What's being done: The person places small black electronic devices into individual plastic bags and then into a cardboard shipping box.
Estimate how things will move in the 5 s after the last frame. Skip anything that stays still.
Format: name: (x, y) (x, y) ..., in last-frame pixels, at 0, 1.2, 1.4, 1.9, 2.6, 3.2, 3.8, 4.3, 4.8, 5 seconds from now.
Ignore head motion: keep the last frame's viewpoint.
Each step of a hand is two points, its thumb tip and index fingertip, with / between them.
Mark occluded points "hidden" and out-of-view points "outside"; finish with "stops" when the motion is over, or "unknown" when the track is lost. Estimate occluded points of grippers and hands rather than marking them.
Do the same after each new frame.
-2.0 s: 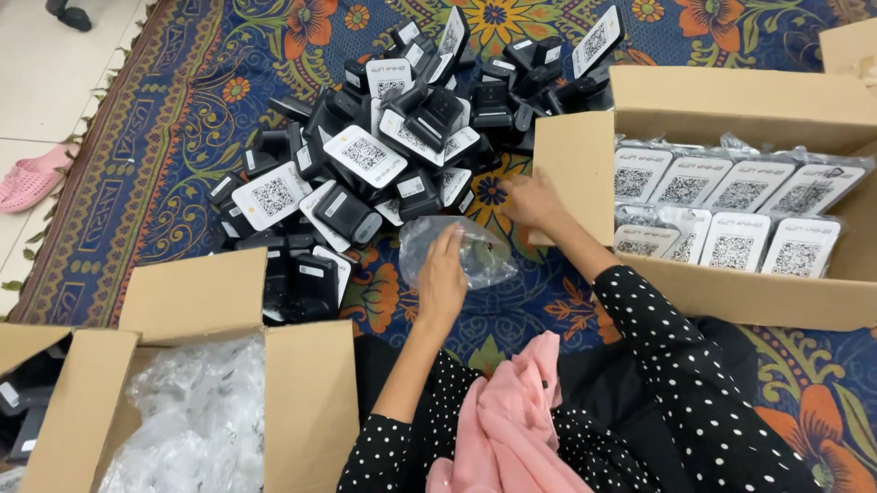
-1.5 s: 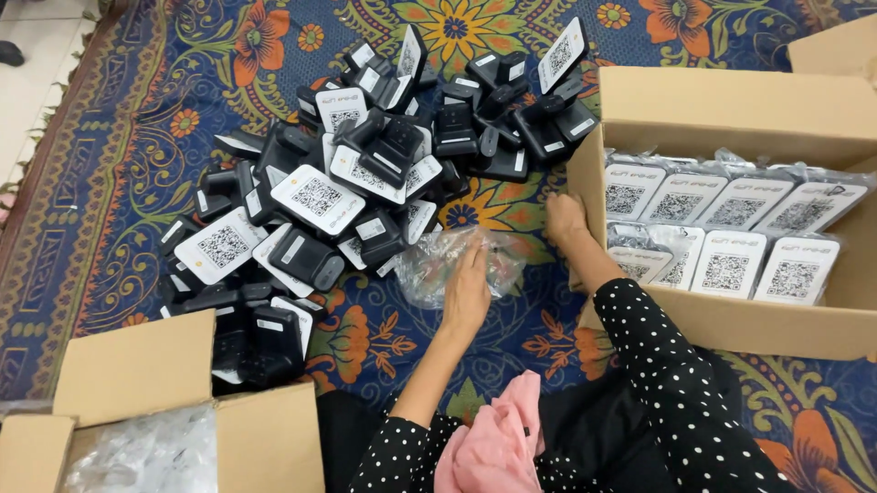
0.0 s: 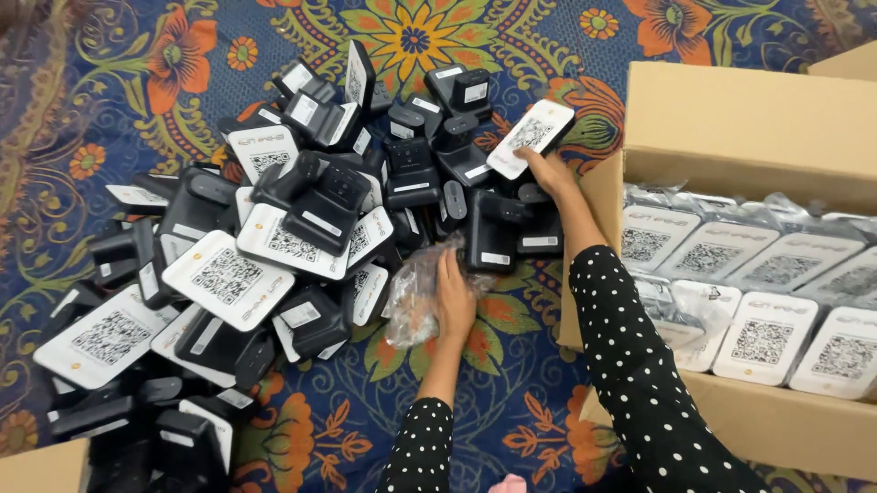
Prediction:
black device with white QR face: (532, 138) (507, 405) (563, 441) (571, 468) (496, 455) (441, 455) outside outside outside outside
clear plastic bag: (432, 292) (388, 376) (406, 398) (434, 408) (409, 433) (436, 445) outside (367, 489) (393, 478) outside
left hand: (464, 284)/(456, 245) (376, 393)/(412, 358) (404, 416)/(426, 375) (424, 425)/(457, 380) (457, 447)/(486, 405) (436, 460)/(414, 419) outside (298, 476)/(281, 456) (347, 439)/(372, 424) (379, 413)/(390, 416)
right hand: (515, 155)/(525, 154) (518, 384)/(504, 379) (574, 422)/(560, 403) (642, 463)/(598, 434) (517, 456)/(506, 436) (436, 467)/(435, 429) outside (425, 417)/(433, 388) (406, 430)/(401, 417) (389, 471)/(381, 436)

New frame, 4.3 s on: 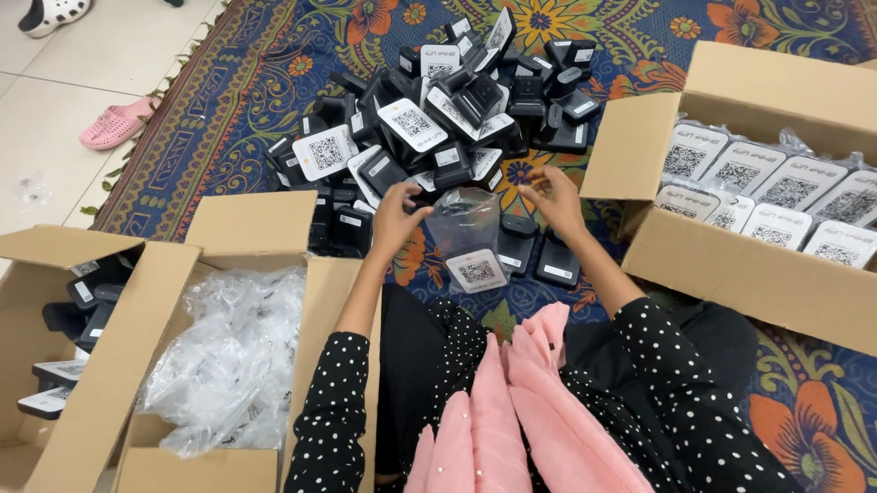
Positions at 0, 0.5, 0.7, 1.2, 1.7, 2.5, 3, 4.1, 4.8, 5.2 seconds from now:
black device with white QR face: (476, 267) (482, 266) (484, 265) (484, 261) (480, 258) (745, 194) (762, 199) (712, 187) stops
clear plastic bag: (467, 238) (478, 250) (480, 252) (481, 251) (479, 260) (741, 192) (761, 197) (712, 184) stops
clear plastic bag: hidden hidden hidden hidden hidden hidden hidden hidden (271, 275) (304, 228)
left hand: (432, 215)/(423, 203) (451, 227)/(465, 230) (472, 223)/(475, 234) (456, 232)/(452, 225) (472, 246)/(461, 236) (666, 215)/(663, 184) (707, 208)/(715, 177) (520, 213)/(522, 185) (261, 289)/(260, 259) (291, 227)/(285, 223)
right hand: (517, 195)/(524, 183) (488, 235)/(484, 231) (480, 238)/(479, 218) (484, 230)/(488, 230) (510, 223)/(510, 222) (706, 211)/(713, 199) (737, 213)/(743, 213) (527, 224)/(537, 193) (290, 290)/(277, 280) (326, 218)/(321, 206)

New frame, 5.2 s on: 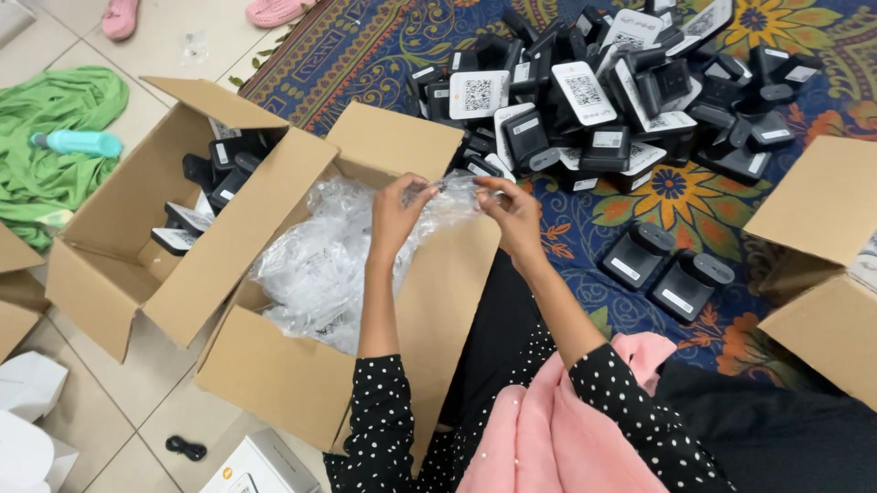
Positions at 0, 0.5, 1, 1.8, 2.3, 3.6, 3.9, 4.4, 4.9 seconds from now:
black device with white QR face: (636, 256) (636, 256) (636, 256) (636, 256) (636, 256) (636, 256) (636, 256) (621, 236) (621, 226)
clear plastic bag: (449, 199) (669, 239) (689, 243) (729, 292) (706, 283) (683, 251) (663, 231) (582, 209) (570, 209)
left hand: (435, 193)/(429, 186) (605, 212)/(604, 220) (638, 215)/(650, 200) (655, 249)/(715, 216) (670, 210)/(662, 208) (706, 294)/(770, 249) (639, 227)/(656, 220) (559, 211)/(579, 188) (565, 207)/(580, 182)
right hand: (478, 198)/(476, 182) (756, 239)/(766, 222) (790, 283)/(746, 268) (782, 284)/(735, 243) (832, 360)/(776, 239) (789, 286)/(712, 254) (738, 268)/(702, 252) (578, 247)/(632, 234) (601, 243)/(609, 213)

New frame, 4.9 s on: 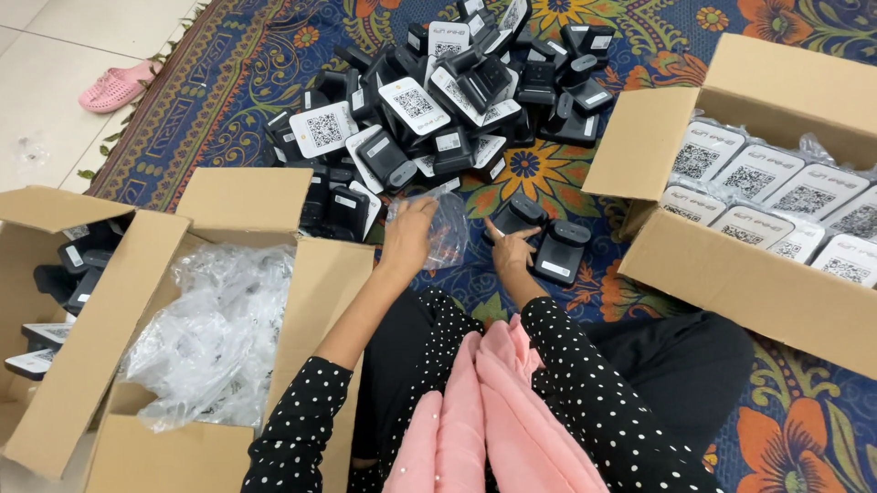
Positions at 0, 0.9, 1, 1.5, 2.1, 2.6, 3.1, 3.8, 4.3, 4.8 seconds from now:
black device with white QR face: (514, 222) (523, 217) (549, 208) (568, 235) (517, 250) (485, 244) (474, 260) (509, 295) (505, 295) (501, 298)
clear plastic bag: (436, 229) (450, 233) (455, 231) (486, 231) (478, 219) (488, 242) (477, 249) (511, 270) (510, 272) (503, 283)
left hand: (430, 228)/(436, 202) (443, 237)/(463, 205) (447, 236)/(468, 204) (473, 222)/(501, 193) (507, 248)/(537, 214) (509, 262)/(533, 220) (448, 222)/(456, 204) (472, 253)/(468, 248) (469, 246)/(454, 209) (484, 251)/(493, 256)
right hand: (499, 242)/(498, 213) (516, 250)/(516, 219) (530, 241)/(549, 218) (602, 267)/(571, 251) (542, 264)/(541, 249) (503, 240)/(522, 221) (499, 264)/(502, 256) (562, 250)/(561, 243) (563, 251)/(571, 232) (529, 267)/(521, 267)

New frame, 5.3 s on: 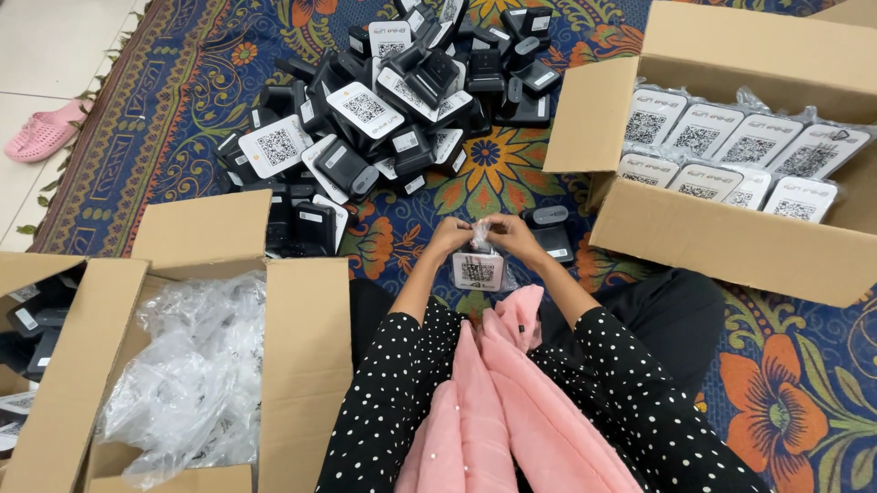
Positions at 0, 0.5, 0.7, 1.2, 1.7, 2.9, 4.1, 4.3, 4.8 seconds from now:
black device with white QR face: (478, 267) (490, 257) (489, 257) (471, 221) (549, 166) (799, 189) (802, 172) stops
clear plastic bag: (480, 256) (492, 255) (493, 254) (472, 218) (545, 162) (802, 186) (804, 169) stops
left hand: (475, 233)/(472, 232) (491, 242)/(490, 218) (492, 250)/(491, 229) (449, 212)/(442, 200) (516, 205)/(499, 180) (709, 185)/(746, 155) (545, 238)/(547, 216) (521, 262)/(522, 248) (360, 208)/(349, 188)
right hand: (482, 234)/(476, 226) (489, 217)/(491, 215) (492, 220)/(492, 227) (519, 212)/(519, 216) (547, 189)/(552, 175) (751, 211)/(760, 203) (579, 252)/(603, 230) (540, 277)/(556, 253) (382, 235)/(374, 208)

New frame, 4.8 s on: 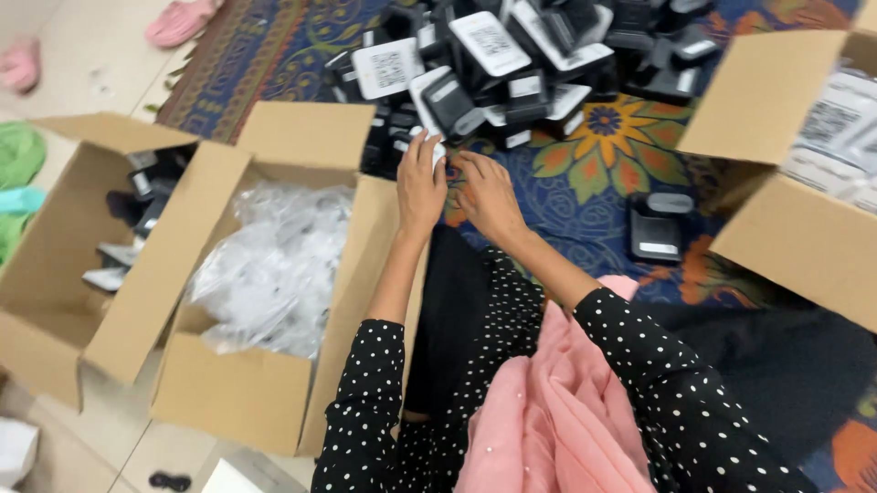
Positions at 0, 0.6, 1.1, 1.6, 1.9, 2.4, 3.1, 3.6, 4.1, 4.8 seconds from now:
black device with white QR face: (658, 227) (658, 227) (658, 227) (658, 227) (658, 227) (658, 227) (658, 227) (658, 227) (658, 227) (642, 213)
clear plastic bag: hidden (297, 215) (360, 141) (617, 201) (591, 190) (617, 196) (631, 223) (626, 210) (603, 199) (510, 192)
left hand: (443, 162)/(437, 139) (304, 226)/(309, 217) (361, 147)/(363, 132) (579, 186)/(612, 152) (549, 175)/(590, 129) (558, 154)/(550, 121) (651, 251)/(660, 221) (595, 202)/(606, 182) (565, 202)/(599, 168) (522, 204)/(549, 169)
right hand: (459, 195)/(458, 165) (322, 242)/(332, 239) (435, 200)/(433, 179) (662, 223)/(621, 207) (632, 227)/(623, 216) (701, 217)/(692, 215) (684, 218)/(669, 208) (646, 226)/(665, 211) (654, 208)/(658, 206) (624, 232)/(639, 209)

